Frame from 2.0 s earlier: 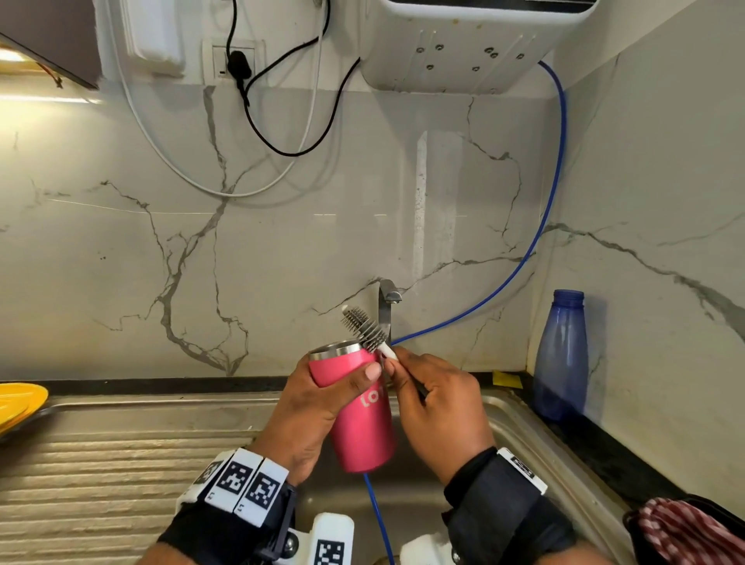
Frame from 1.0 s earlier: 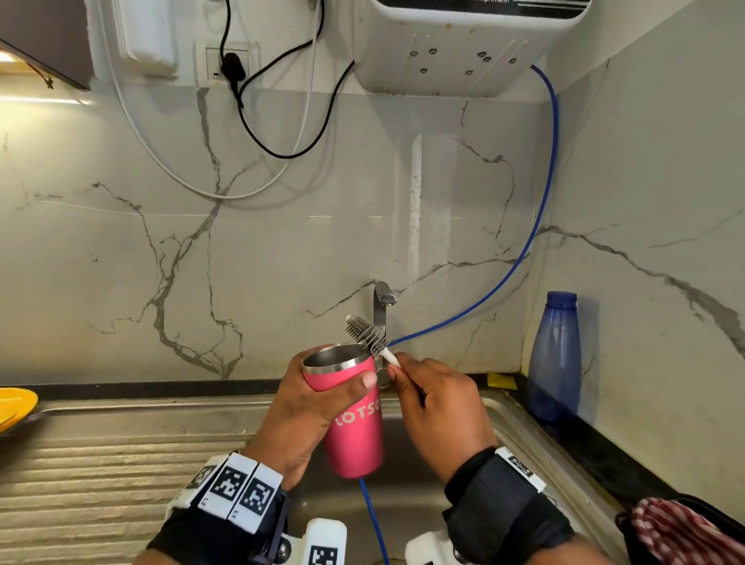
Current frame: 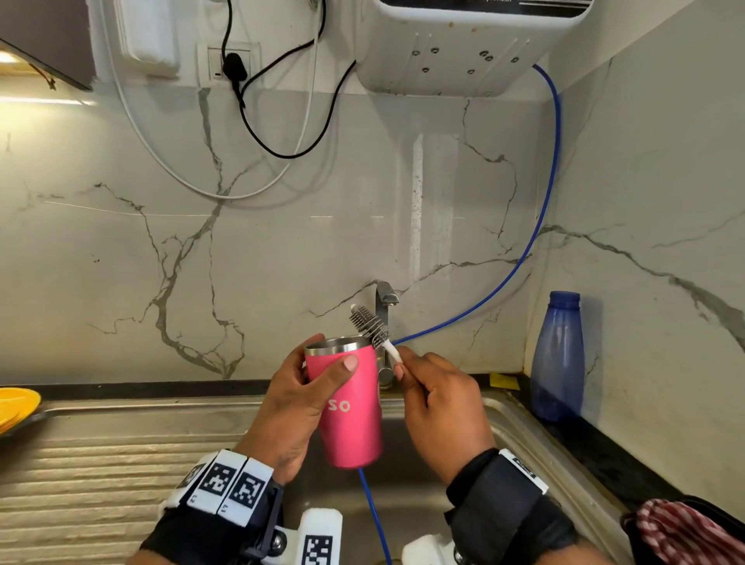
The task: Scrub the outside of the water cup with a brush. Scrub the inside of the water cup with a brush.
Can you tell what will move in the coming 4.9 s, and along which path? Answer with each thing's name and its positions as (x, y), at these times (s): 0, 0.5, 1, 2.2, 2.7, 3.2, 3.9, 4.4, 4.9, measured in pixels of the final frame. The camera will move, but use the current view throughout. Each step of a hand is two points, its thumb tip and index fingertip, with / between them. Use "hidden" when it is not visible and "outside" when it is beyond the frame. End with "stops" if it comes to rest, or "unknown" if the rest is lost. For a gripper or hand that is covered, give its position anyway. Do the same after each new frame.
pink bear-print tumbler: (347, 403) (344, 406) (346, 423) (345, 412) (334, 400) (332, 404) (311, 403) (329, 429) (321, 396)
white and grey bottle brush: (392, 351) (394, 356) (389, 368) (375, 363) (402, 364) (402, 380) (382, 388) (386, 404) (408, 386)
left hand: (357, 365)/(336, 335) (361, 371)/(335, 334) (366, 380)/(342, 353) (362, 378)/(352, 352) (372, 414)/(352, 342) (366, 439)/(350, 363) (350, 436)/(353, 360) (371, 461)/(379, 385) (356, 428)/(342, 353)
right hand: (404, 371)/(389, 354) (403, 373)/(391, 356) (395, 382)/(385, 365) (386, 379)/(372, 356) (412, 375)/(398, 359) (401, 380)/(394, 375) (390, 390)/(390, 391) (393, 416)/(382, 407) (415, 396)/(414, 393)

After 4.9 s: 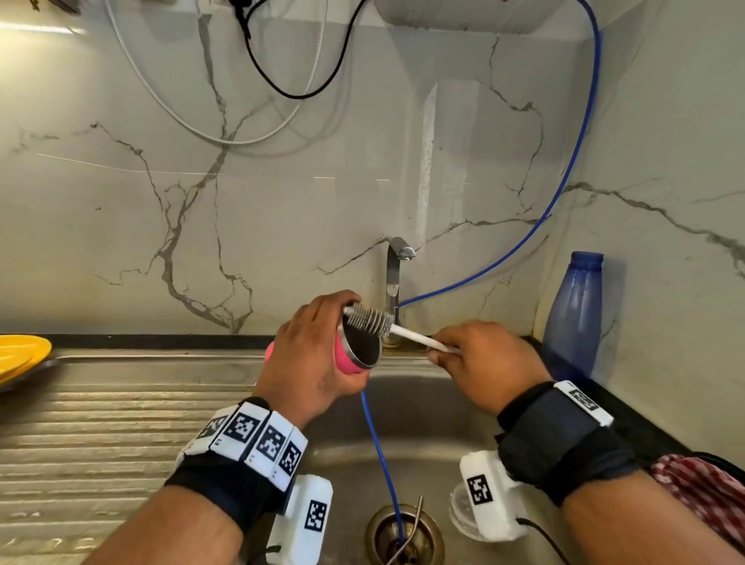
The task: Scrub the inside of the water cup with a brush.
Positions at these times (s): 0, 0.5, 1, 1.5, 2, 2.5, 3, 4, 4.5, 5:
pink bear-print tumbler: (335, 347) (319, 356) (354, 383) (346, 373) (350, 377) (353, 370) (355, 363) (341, 368) (349, 368) (351, 355)
white and grey bottle brush: (424, 340) (412, 343) (400, 362) (399, 361) (397, 364) (395, 366) (397, 362) (375, 379) (383, 368) (406, 365)
left hand: (370, 379)/(357, 304) (349, 388)/(342, 318) (388, 422)/(392, 345) (381, 416)/(400, 343) (378, 422)/(398, 349) (381, 415)/(398, 343) (386, 410)/(402, 338) (373, 410)/(381, 339) (377, 414)/(391, 342) (385, 396)/(379, 321)
right hand: (431, 350)/(428, 347) (436, 357)/(410, 335) (415, 364)/(405, 365) (407, 363)/(402, 362) (405, 366)/(405, 368) (401, 368)/(406, 374) (406, 366)/(409, 370) (381, 375)/(397, 383) (389, 365)/(402, 372) (420, 374)/(413, 357)

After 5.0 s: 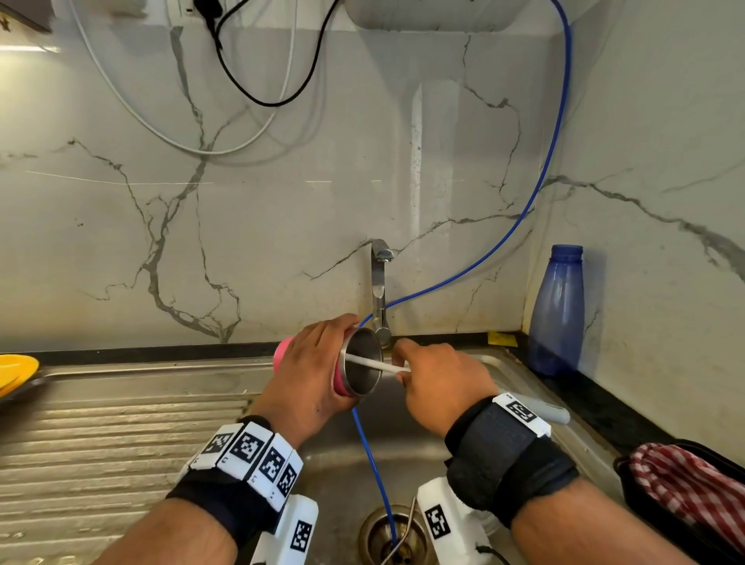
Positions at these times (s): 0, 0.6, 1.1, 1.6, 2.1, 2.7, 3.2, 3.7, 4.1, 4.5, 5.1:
pink bear-print tumbler: (332, 360) (313, 366) (317, 368) (320, 370) (316, 369) (321, 366) (310, 358) (292, 338) (278, 328) (271, 328) (280, 327)
white and grey bottle brush: (387, 367) (366, 363) (372, 372) (376, 365) (369, 371) (372, 373) (376, 373) (371, 304) (355, 335) (336, 342) (339, 341)
left hand: (368, 399)/(358, 325) (344, 407)/(346, 332) (350, 408)/(355, 334) (354, 408)/(361, 335) (352, 407)/(357, 334) (356, 405)/(362, 332) (351, 390)/(338, 318) (252, 297)/(269, 318) (229, 313)/(266, 324) (235, 314)/(275, 330) (240, 306)/(283, 331)
right hand: (400, 375)/(394, 359) (380, 367)/(372, 365) (383, 372)/(380, 375) (385, 367)/(382, 367) (377, 371)/(376, 371) (379, 377)/(374, 379) (387, 374)/(390, 379) (387, 327)/(399, 344) (375, 354)/(389, 365) (357, 361)/(375, 372) (352, 360)/(382, 387)

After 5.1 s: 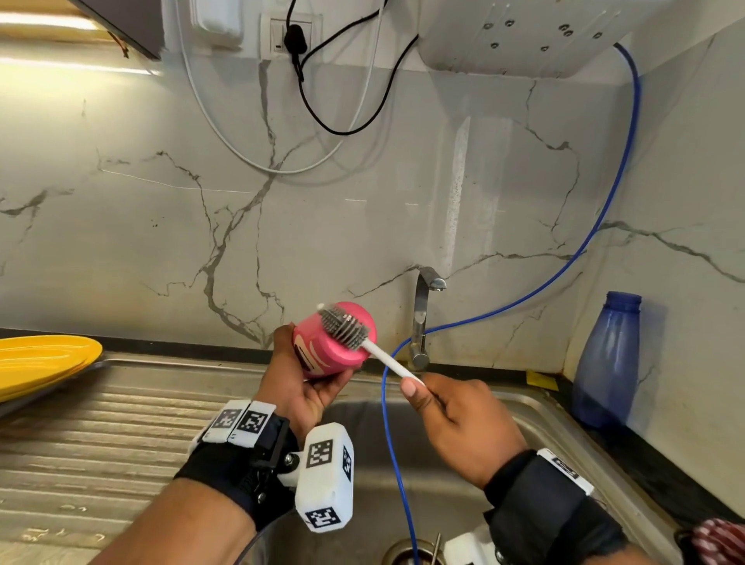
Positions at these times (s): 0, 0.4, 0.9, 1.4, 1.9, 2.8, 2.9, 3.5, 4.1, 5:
pink bear-print tumbler: (331, 343) (329, 339) (335, 341) (340, 347) (352, 349) (336, 348) (343, 351) (340, 347) (353, 353) (345, 337)
white and grey bottle brush: (395, 366) (410, 361) (405, 353) (407, 359) (423, 349) (430, 371) (409, 371) (434, 355) (419, 340) (420, 388)
left hand: (298, 319)/(331, 347) (298, 318)/(333, 350) (305, 319)/(338, 347) (306, 320)/(336, 345) (319, 325)/(350, 352) (300, 324)/(330, 344) (306, 325)/(337, 348) (301, 321)/(330, 347) (315, 321)/(343, 346) (309, 317)/(341, 334)
right hand: (409, 387)/(430, 417) (422, 381)/(453, 415) (415, 376)/(442, 415) (417, 378)/(447, 416) (448, 361)/(458, 403) (451, 377)/(457, 400) (431, 377)/(441, 401) (456, 362)/(465, 391) (443, 354)/(452, 385) (437, 387)/(453, 405)

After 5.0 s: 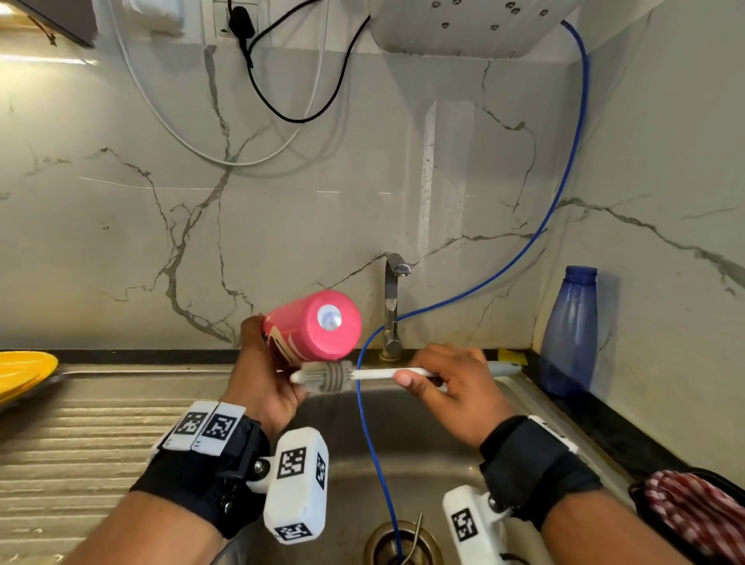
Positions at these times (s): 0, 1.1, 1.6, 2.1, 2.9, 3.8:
pink bear-print tumbler: (311, 330) (319, 342) (327, 341) (343, 367) (365, 364) (348, 368)
white and grey bottle brush: (387, 374) (389, 349) (404, 357) (402, 374) (399, 328) (397, 329)
left hand: (271, 312)/(308, 327) (269, 311)/(300, 330) (267, 292)/(296, 325) (322, 308)/(306, 357) (356, 317)/(379, 328) (368, 332)/(357, 328)
right hand: (402, 371)/(421, 387) (409, 355)/(419, 377) (420, 356)/(427, 374) (419, 369)/(428, 376) (416, 344)/(420, 377) (416, 343)/(436, 377)

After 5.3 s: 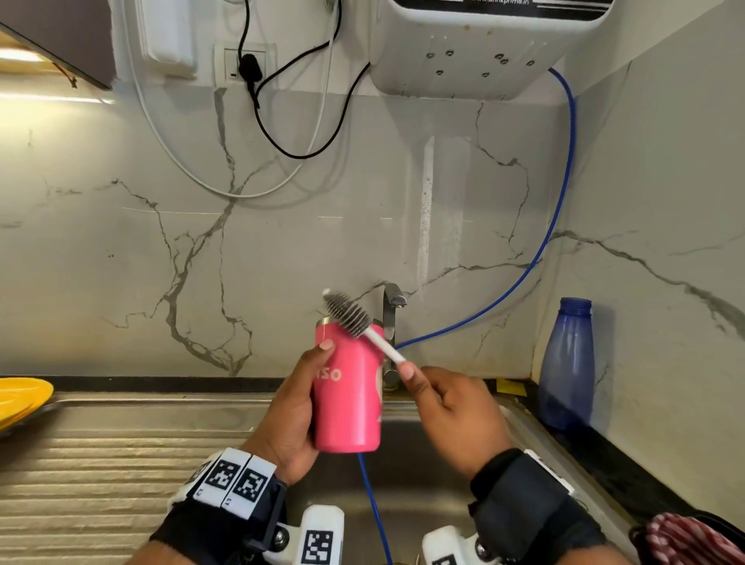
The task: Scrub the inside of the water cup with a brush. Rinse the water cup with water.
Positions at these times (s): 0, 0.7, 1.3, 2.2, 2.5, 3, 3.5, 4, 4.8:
pink bear-print tumbler: (348, 386) (331, 377) (329, 369) (325, 414) (320, 402) (323, 400) (308, 388) (367, 421) (364, 419)
white and grey bottle brush: (389, 350) (395, 352) (418, 360) (398, 401) (382, 422) (381, 421) (385, 385) (443, 343) (621, 465)
left hand: (331, 348)/(357, 355) (302, 338)/(344, 346) (361, 400)/(328, 322) (333, 459)/(352, 378) (332, 449)/(341, 366) (338, 448)/(336, 361) (343, 411)/(304, 365) (408, 434)/(371, 374) (403, 420)/(358, 369)
right hand: (407, 369)/(415, 405) (413, 369)/(430, 411) (447, 359)/(458, 401) (409, 401)/(422, 407) (397, 418)/(414, 425) (392, 418)/(411, 426) (403, 388)/(418, 413) (465, 353)/(467, 372) (649, 499)/(659, 471)

